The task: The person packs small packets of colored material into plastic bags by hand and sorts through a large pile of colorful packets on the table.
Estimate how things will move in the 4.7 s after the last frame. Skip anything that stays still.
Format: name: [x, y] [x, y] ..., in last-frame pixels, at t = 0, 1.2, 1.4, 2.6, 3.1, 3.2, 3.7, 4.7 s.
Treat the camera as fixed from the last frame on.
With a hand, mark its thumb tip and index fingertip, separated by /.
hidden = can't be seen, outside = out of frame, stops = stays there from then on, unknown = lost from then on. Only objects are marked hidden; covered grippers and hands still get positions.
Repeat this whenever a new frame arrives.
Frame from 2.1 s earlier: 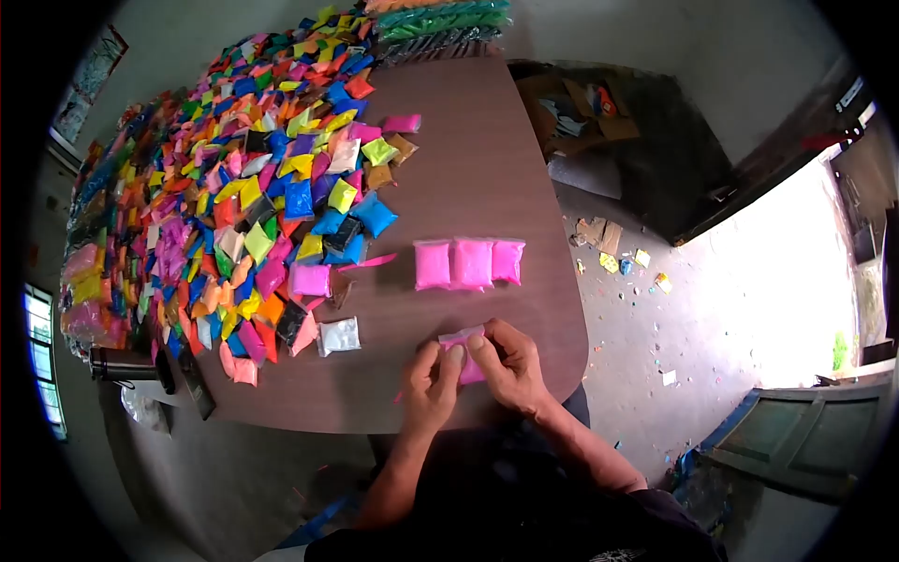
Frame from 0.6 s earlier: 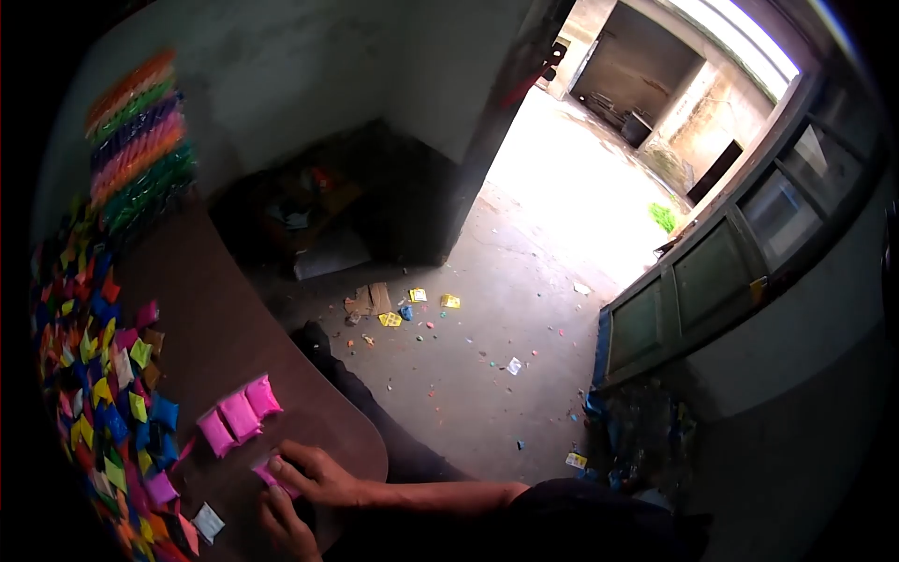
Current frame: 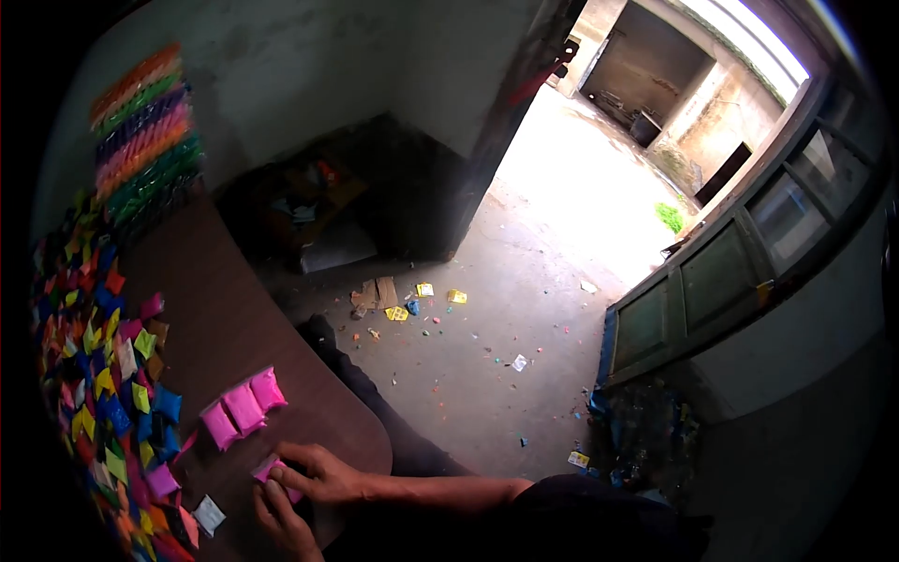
pink clay packet: [277, 476] [282, 486] [281, 488] [294, 392] [277, 393] [277, 393] [278, 392] [297, 487]
left hand: [263, 483]/[265, 470] [271, 480]/[281, 495] [270, 484]/[280, 498] [252, 418]/[227, 393] [248, 419]/[222, 403] [249, 419]/[221, 402] [253, 428]/[205, 398] [277, 477]/[284, 479]
right hand: [276, 472]/[281, 471] [273, 470]/[274, 468] [273, 470]/[278, 471] [296, 371]/[299, 381] [276, 371]/[278, 374] [276, 371]/[277, 373] [276, 370]/[278, 372] [290, 468]/[292, 469]

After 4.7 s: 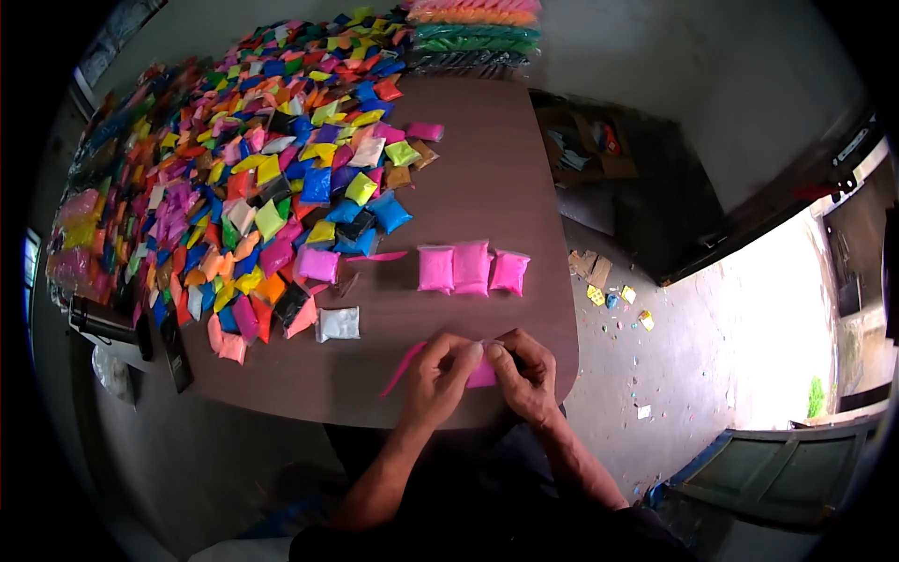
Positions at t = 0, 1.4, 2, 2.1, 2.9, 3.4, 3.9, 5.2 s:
pink clay packet: [482, 368] [483, 330] [486, 333] [492, 336] [475, 361] [479, 359] [490, 346] [475, 363]
right hand: [493, 348]/[489, 351] [490, 342]/[485, 332] [496, 342]/[491, 333] [498, 343]/[493, 334] [484, 351]/[483, 348] [494, 344]/[489, 341] [495, 343]/[493, 331] [483, 352]/[482, 341]

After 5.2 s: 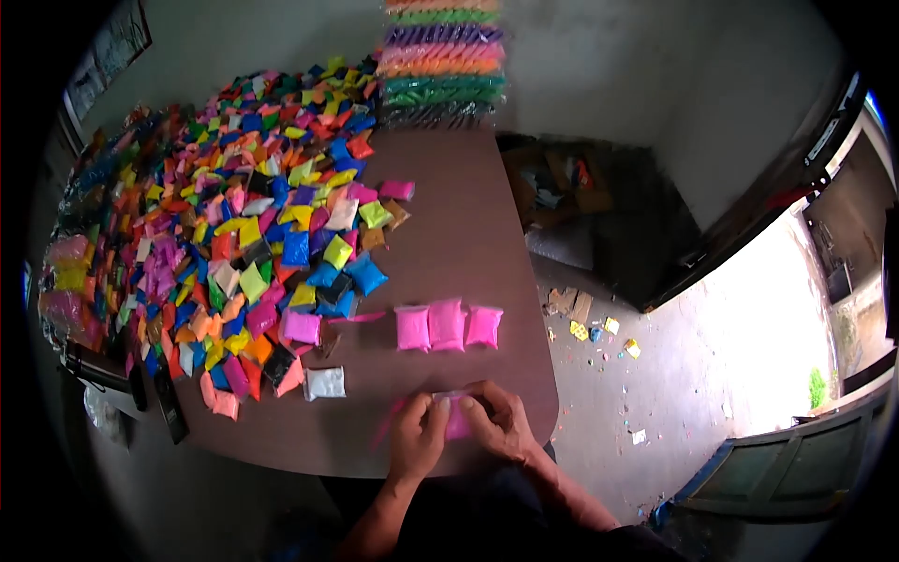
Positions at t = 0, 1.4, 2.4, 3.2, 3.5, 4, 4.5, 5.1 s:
pink clay packet: [455, 416] [471, 387] [457, 408] [458, 411] [482, 383] [510, 342] [483, 322] [480, 322]
left hand: [447, 401]/[444, 408] [466, 412]/[447, 421] [453, 400]/[448, 411] [437, 395]/[442, 405] [428, 391]/[445, 398] [453, 399]/[452, 406] stops
right hand: [463, 404]/[462, 394] [481, 388]/[473, 391] [467, 399]/[464, 392] [466, 395]/[463, 394] [496, 366]/[484, 375] [529, 332]/[523, 342] [499, 304]/[498, 304] [493, 304]/[499, 295]

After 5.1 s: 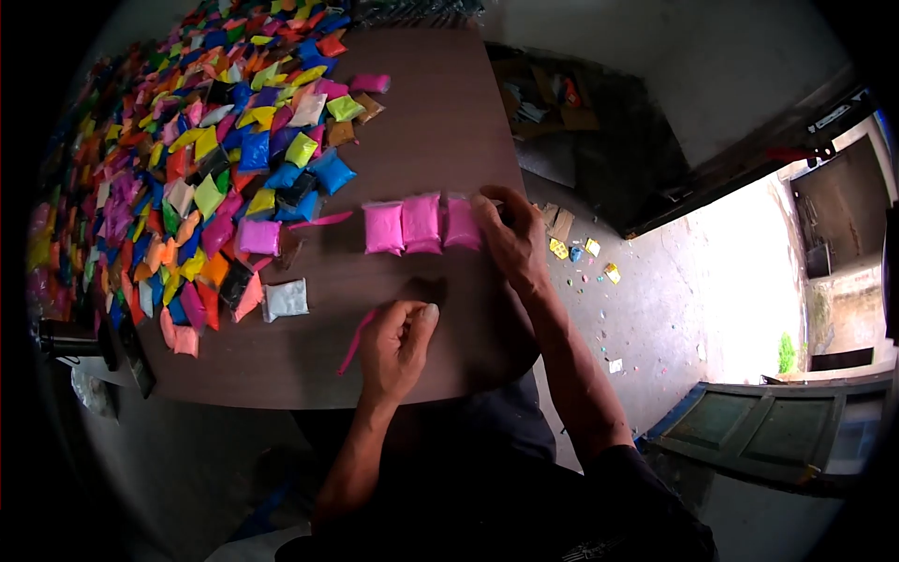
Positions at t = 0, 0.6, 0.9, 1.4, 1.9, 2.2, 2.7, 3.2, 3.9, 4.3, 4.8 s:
pink clay packet: hidden hidden hidden hidden hidden hidden hidden hidden hidden [159, 87] [170, 147]
left hand: [432, 308]/[429, 314] [434, 311]/[431, 317] [434, 310]/[431, 317] [437, 317]/[432, 316] [298, 227]/[294, 226] [246, 160]/[239, 160] [247, 82]/[243, 85] [224, 75]/[218, 76] [168, 97]/[167, 90] [141, 88]/[146, 89] [155, 126]/[164, 136]
right hand: [478, 201]/[484, 193] [474, 210]/[478, 195] [470, 210]/[475, 195] [489, 211]/[489, 195] [501, 286]/[500, 274] [490, 312]/[487, 299] [479, 307]/[479, 276] [465, 286]/[467, 252] [461, 290]/[469, 248] [470, 314]/[481, 266] [493, 312]/[490, 302]

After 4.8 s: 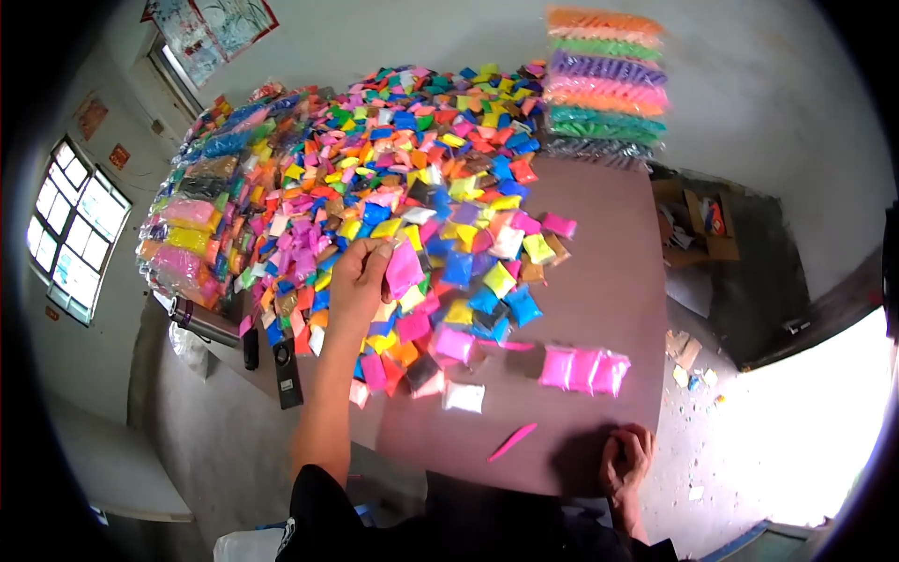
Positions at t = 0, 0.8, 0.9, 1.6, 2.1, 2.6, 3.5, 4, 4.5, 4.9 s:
pink clay packet: [402, 268] [560, 464] [560, 460] [554, 476] [563, 451] [569, 450] [561, 462] [553, 473] [551, 468] [558, 465]
left hand: [388, 245]/[394, 253] [552, 443]/[551, 442] [555, 451]/[554, 452] [551, 454]/[552, 458] [560, 452]/[553, 460] [561, 460]/[558, 459] [555, 455]/[556, 454] stops
right hand: [615, 444]/[616, 437] [569, 452]/[566, 449] [569, 453]/[566, 449] [564, 458]/[562, 453] [578, 444]/[574, 443] [579, 445]/[574, 441] [571, 454]/[568, 455] [565, 458]/[565, 461] [567, 458]/[568, 462] [576, 453]/[574, 455]

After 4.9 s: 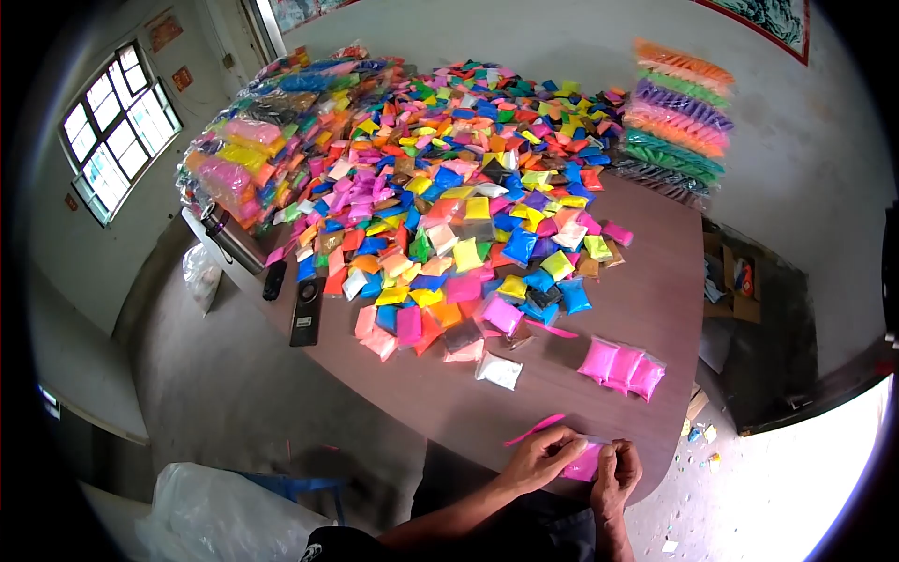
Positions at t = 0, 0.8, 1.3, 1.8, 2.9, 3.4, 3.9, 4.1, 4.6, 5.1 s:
pink clay packet: [583, 459] [592, 450] [596, 437] [598, 434] [591, 454] [578, 462] [579, 459] [584, 457] [592, 443] [596, 441]

